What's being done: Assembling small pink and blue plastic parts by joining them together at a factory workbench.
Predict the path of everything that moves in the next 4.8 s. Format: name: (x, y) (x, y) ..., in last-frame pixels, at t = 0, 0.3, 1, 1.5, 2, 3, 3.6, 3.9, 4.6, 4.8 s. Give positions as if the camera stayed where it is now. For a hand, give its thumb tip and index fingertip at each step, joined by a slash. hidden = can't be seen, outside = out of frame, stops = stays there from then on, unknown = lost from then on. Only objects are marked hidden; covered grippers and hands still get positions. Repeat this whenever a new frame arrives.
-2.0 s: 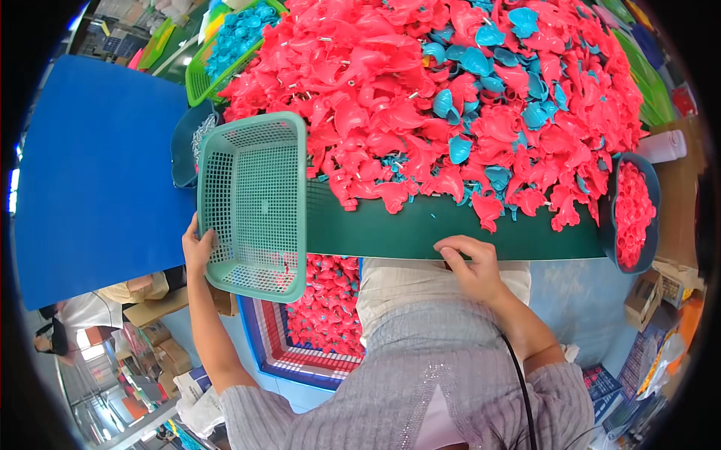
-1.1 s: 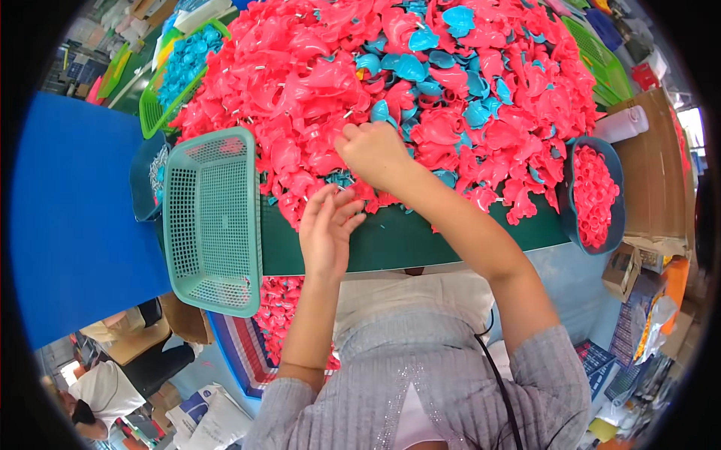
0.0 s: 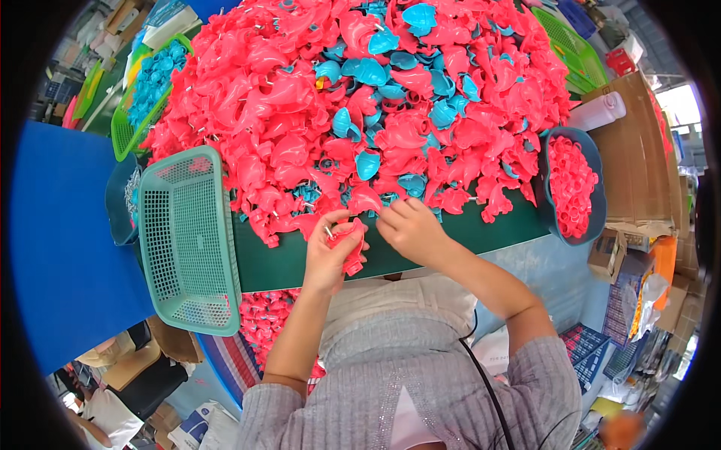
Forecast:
pink toy body half with metal pin: (350, 244) (356, 242) (392, 244) (387, 263) (359, 248) (375, 217) (381, 214) (380, 215) (389, 210) (392, 209)
small blue plastic insert: hidden hidden (395, 224) (390, 249) (357, 234) (364, 195) (385, 192) (382, 193) (387, 195) (388, 195)
left hand: (357, 230)/(350, 216) (359, 236)/(352, 222) (393, 234)/(397, 220) (390, 254)/(385, 246) (362, 244)/(357, 231) (356, 197)/(371, 188) (370, 194)/(381, 191) (345, 193)/(381, 184) (351, 197)/(389, 186) (354, 196)/(392, 185)
right hand: (389, 230)/(386, 224) (389, 228)/(386, 223) (402, 237)/(402, 230) (396, 258)/(395, 249) (420, 190)/(422, 185) (403, 230)/(403, 216) (399, 230)/(404, 224) (400, 233)/(409, 225) (395, 234)/(392, 225) (398, 234)/(394, 226)

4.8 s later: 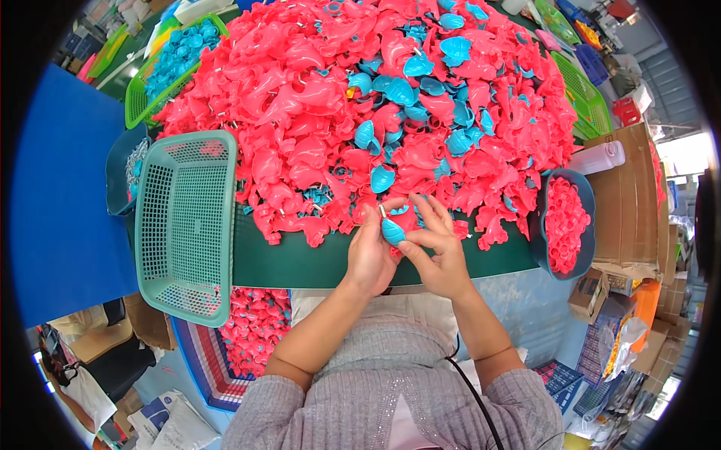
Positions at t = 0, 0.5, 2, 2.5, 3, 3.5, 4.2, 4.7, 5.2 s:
pink toy body half with metal pin: (400, 224) (406, 223) (366, 219) (360, 223) (352, 227) (379, 234) (386, 238) (421, 237) (408, 234)
small blue plastic insert: (399, 210) (405, 210) (364, 201) (359, 206) (351, 209) (379, 218) (388, 223) (421, 225) (416, 217)
blue ribbed plastic shell: (393, 232) (398, 232) (352, 224) (347, 230) (340, 234) (366, 243) (372, 245) (384, 243) (399, 241)
pink toy body half: hidden hidden hidden hidden hidden (453, 232) (443, 233) (434, 233) (415, 233)
left hand: (366, 206)/(403, 201) (372, 205)/(407, 200) (332, 205)/(360, 198) (328, 210)/(355, 204) (320, 213)/(347, 206) (360, 224)/(373, 211) (374, 226)/(381, 218) (401, 216)/(417, 217) (377, 213)/(409, 211)
right hand: (403, 248)/(400, 240) (407, 248)/(408, 244) (429, 162)/(427, 143) (401, 183)/(412, 157) (383, 184)/(396, 176) (456, 241)/(470, 226) (477, 221)/(486, 220) (422, 258)/(444, 221) (409, 257)/(422, 236)

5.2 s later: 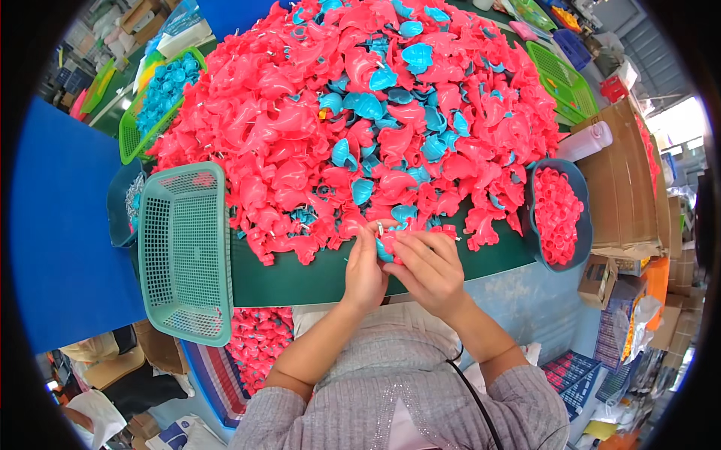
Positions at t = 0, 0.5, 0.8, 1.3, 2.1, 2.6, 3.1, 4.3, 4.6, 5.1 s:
pink toy body half with metal pin: (391, 244) (390, 253) (387, 250) (343, 250) (294, 238) (302, 235) (319, 210) (325, 244) (307, 260) (331, 270)
small blue plastic insert: (398, 227) (393, 234) (389, 238) (343, 238) hidden hidden hidden (307, 237) (317, 232) (333, 224)
pink toy body half: (397, 243) (397, 256) (393, 253) (347, 253) (298, 236) (305, 234) (321, 207) (327, 243) (309, 263) (332, 272)
small pink plastic ring: hidden hidden hidden hidden hidden hidden (336, 229) (346, 259) hidden hidden
left hand: (359, 227)/(390, 222) (395, 260)/(395, 233) (395, 262)/(390, 233) (343, 250)/(342, 232) (280, 237)/(290, 226) (286, 233)/(293, 224) (298, 209)/(314, 197) (305, 248)/(309, 226) (267, 258)/(298, 238) (286, 250)/(324, 247)
right hand: (394, 266)/(402, 245) (394, 284)/(390, 242) (391, 270)/(392, 224) (364, 232)/(362, 222) (342, 134)/(341, 121) (349, 199)/(352, 195) (355, 234)/(352, 223) (346, 221)/(342, 203) (300, 242)/(298, 241) (328, 248)/(353, 256)

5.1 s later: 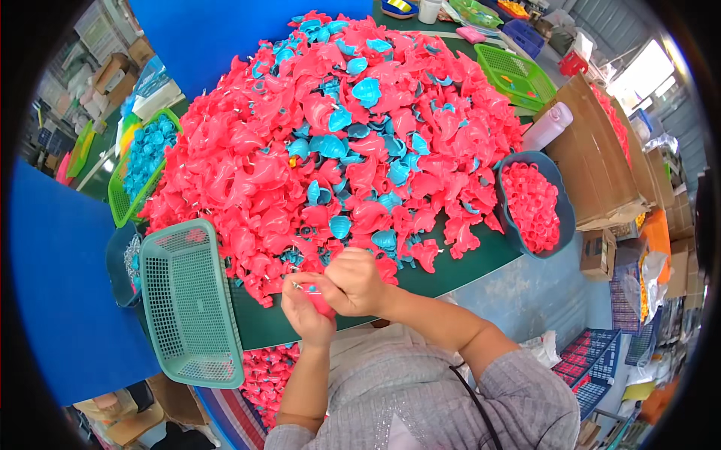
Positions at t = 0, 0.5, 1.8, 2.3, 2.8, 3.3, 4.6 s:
pink toy body half with metal pin: (319, 299) (329, 262) (307, 322) (204, 285) (184, 295) stops
small blue plastic insert: (316, 259) (329, 249) (289, 322) hidden hidden hidden hidden
pink toy body half: (321, 301) (330, 264) (310, 321) (204, 285) (184, 295) stops
left hand: (278, 289)/(312, 281) (347, 264)/(329, 246) (300, 337)/(290, 301) (215, 281)/(192, 276) (259, 287)/(206, 311) (299, 281)/(252, 270) (332, 295)/(337, 286)
right hand: (315, 281)/(338, 284) (347, 239)/(337, 244) (330, 300)/(324, 312) (350, 237)/(348, 225) (398, 211)/(398, 205) (354, 198)/(364, 186) (357, 275)/(353, 266)

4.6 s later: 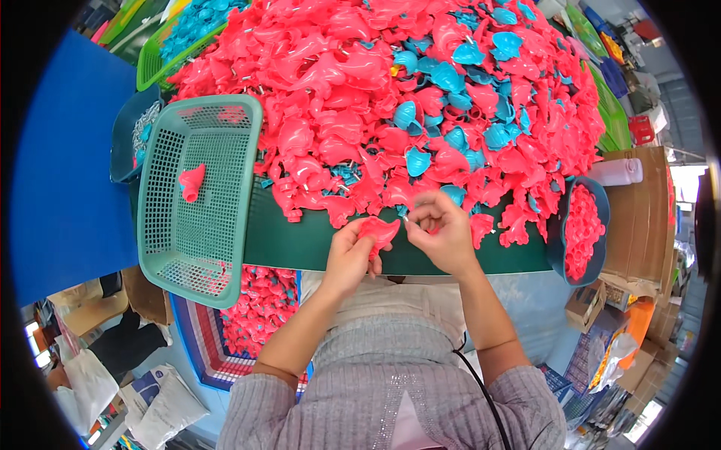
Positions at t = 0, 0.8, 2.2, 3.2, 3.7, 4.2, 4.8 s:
pink toy body half with metal pin: (379, 234) (410, 257) (416, 224) (419, 229) (423, 231) (394, 232) (387, 228)
blue ribbed plastic shell: hidden hidden (413, 237) (406, 239) (409, 243) (387, 239) (394, 229)
left hand: (373, 234)/(381, 226) (402, 258)/(415, 248) (385, 206)/(415, 203) (387, 215)/(418, 210) (393, 217)/(425, 215) (360, 221)/(390, 210) (359, 212)/(391, 201)
right hand: (412, 224)/(411, 212) (418, 239)/(411, 223) (415, 254)/(419, 245) (412, 258)/(420, 253) (415, 261)/(424, 257) (411, 242)/(418, 236) (398, 252)/(399, 242)

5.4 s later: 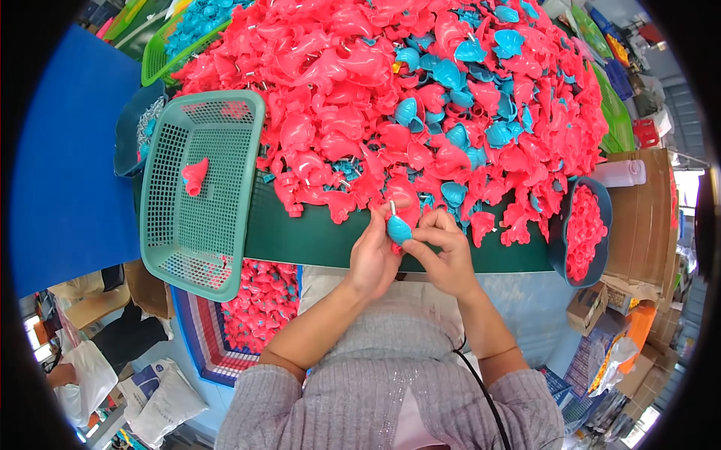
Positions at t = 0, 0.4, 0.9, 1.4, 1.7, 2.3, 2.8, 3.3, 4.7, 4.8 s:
pink toy body half with metal pin: (406, 220) (416, 225) (368, 221) (373, 228) (387, 235) (406, 244) (409, 221) (381, 211) (395, 205) (386, 209)
blue ribbed plastic shell: (399, 231) (398, 235) (359, 233) (360, 235) (376, 241) (391, 240) (396, 227) (372, 217) (381, 212) (373, 216)
small blue plastic insert: hidden hidden hidden hidden (392, 221) (409, 221) (410, 207) (381, 191) (395, 187) (388, 191)
left hand: (367, 208)/(404, 200) (375, 211)/(413, 208) (341, 214)/(368, 206) (346, 215)/(371, 211) (361, 218)/(385, 213) (373, 220)/(405, 218) (382, 220)/(401, 207) (362, 208)/(377, 198) (367, 187)/(392, 184) (360, 191)/(384, 186)
right hand: (407, 248)/(410, 238) (404, 255)/(410, 248) (425, 217)/(426, 214) (408, 219)/(405, 210) (406, 228)/(405, 219) (418, 227)/(416, 213) (402, 243)/(415, 219) (441, 152)/(454, 136) (450, 162)/(470, 129) (476, 150)/(501, 124)

